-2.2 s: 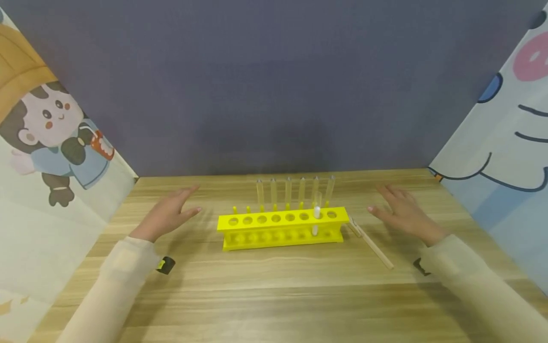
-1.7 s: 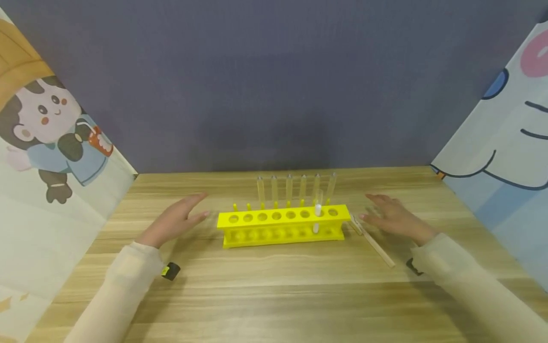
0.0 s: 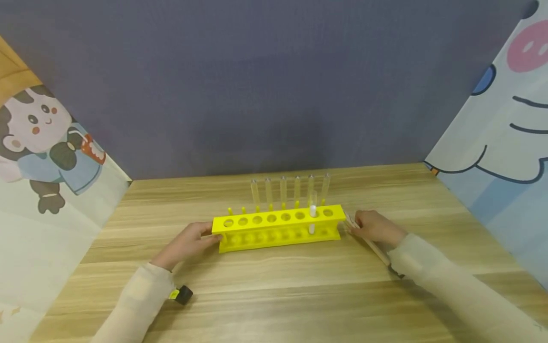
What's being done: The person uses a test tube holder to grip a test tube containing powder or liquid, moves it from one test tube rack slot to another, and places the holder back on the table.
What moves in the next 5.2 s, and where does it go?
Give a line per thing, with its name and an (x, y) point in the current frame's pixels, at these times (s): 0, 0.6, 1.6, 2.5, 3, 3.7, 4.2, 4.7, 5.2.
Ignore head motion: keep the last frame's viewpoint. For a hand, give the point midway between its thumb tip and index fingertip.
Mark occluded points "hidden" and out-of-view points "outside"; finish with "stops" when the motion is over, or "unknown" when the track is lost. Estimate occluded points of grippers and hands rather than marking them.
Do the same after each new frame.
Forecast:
wooden test tube holder: (367, 240) (363, 234) (366, 212) (374, 203) (374, 202) (369, 200) (365, 196) (361, 193) (355, 191)
right hand: (358, 232) (359, 231) (364, 216) (373, 207) (371, 207) (366, 206) (363, 202) (360, 199) (354, 196)

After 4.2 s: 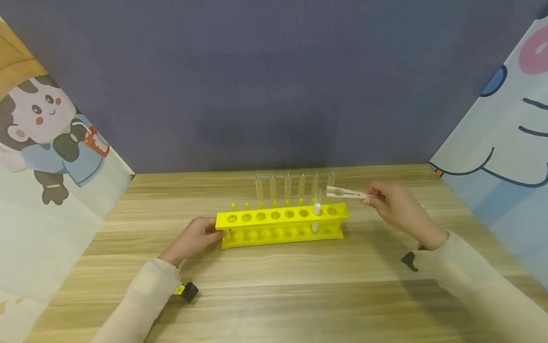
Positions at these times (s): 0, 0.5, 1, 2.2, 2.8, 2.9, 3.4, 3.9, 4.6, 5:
wooden test tube holder: (371, 196) (366, 193) (361, 190) (354, 192) (352, 195) (352, 195) (351, 199) (349, 203) (348, 206) (348, 207)
right hand: (369, 202) (365, 199) (360, 196) (350, 198) (348, 201) (348, 202) (348, 205) (348, 208) (347, 212) (346, 213)

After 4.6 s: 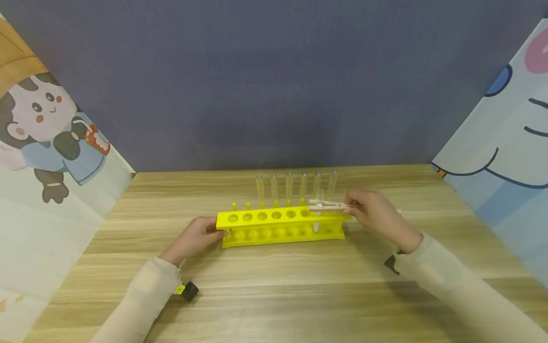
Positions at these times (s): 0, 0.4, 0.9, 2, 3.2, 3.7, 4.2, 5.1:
wooden test tube holder: (350, 207) (350, 208) (351, 208) (352, 207) (356, 198) (357, 195) (360, 190) (359, 184)
test tube with white powder: (319, 209) (318, 209) (319, 208) (320, 208) (324, 199) (325, 195) (325, 191) (324, 186)
right hand: (349, 212) (348, 213) (349, 214) (349, 214) (353, 205) (355, 199) (355, 194) (354, 187)

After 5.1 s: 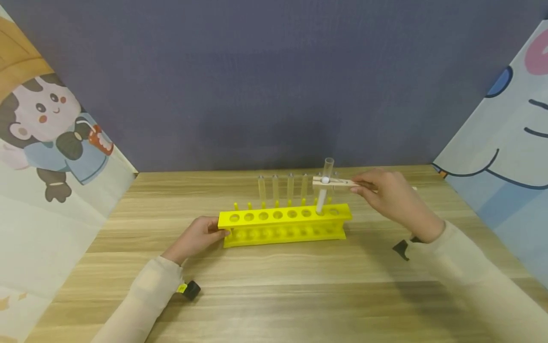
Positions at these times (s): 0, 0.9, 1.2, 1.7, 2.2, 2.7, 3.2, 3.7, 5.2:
wooden test tube holder: (360, 184) (353, 182) (351, 182) (347, 184) (346, 187) (344, 190) (343, 194) (341, 197) (336, 208)
test tube with white powder: (325, 186) (318, 184) (315, 184) (313, 186) (311, 191) (310, 193) (309, 196) (309, 200) (306, 209)
right hand: (355, 186) (348, 184) (346, 184) (342, 187) (341, 190) (340, 193) (338, 198) (336, 202) (333, 212)

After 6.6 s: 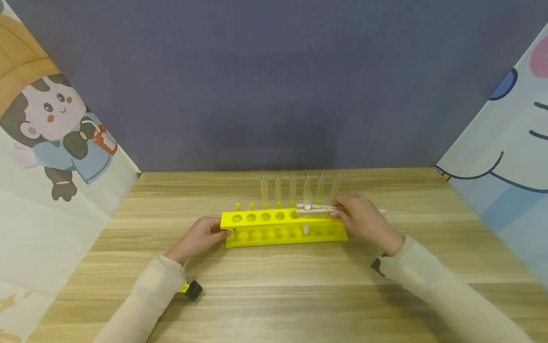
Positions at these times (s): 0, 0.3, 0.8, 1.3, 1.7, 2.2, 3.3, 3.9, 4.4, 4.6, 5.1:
wooden test tube holder: (337, 209) (338, 207) (339, 202) (341, 198) (342, 194) (343, 191) (361, 192) (377, 194) (389, 201) (391, 204) (388, 213)
right hand: (335, 214) (335, 212) (336, 207) (338, 203) (339, 200) (339, 196) (356, 195) (373, 194) (386, 201) (388, 205) (388, 214)

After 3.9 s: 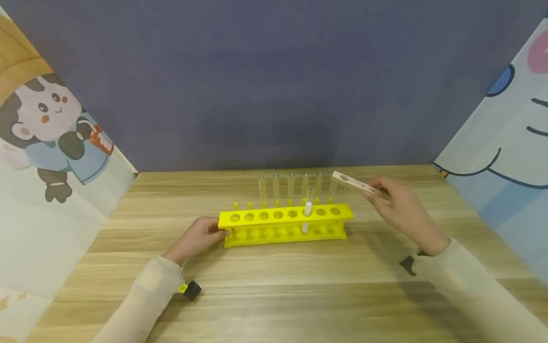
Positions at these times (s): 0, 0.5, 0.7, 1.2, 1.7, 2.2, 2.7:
wooden test tube holder: (375, 191) (387, 199) (389, 202) (386, 210) (378, 220) (377, 230) (374, 235)
right hand: (371, 192) (384, 199) (386, 203) (386, 212) (380, 222) (375, 230) (374, 234)

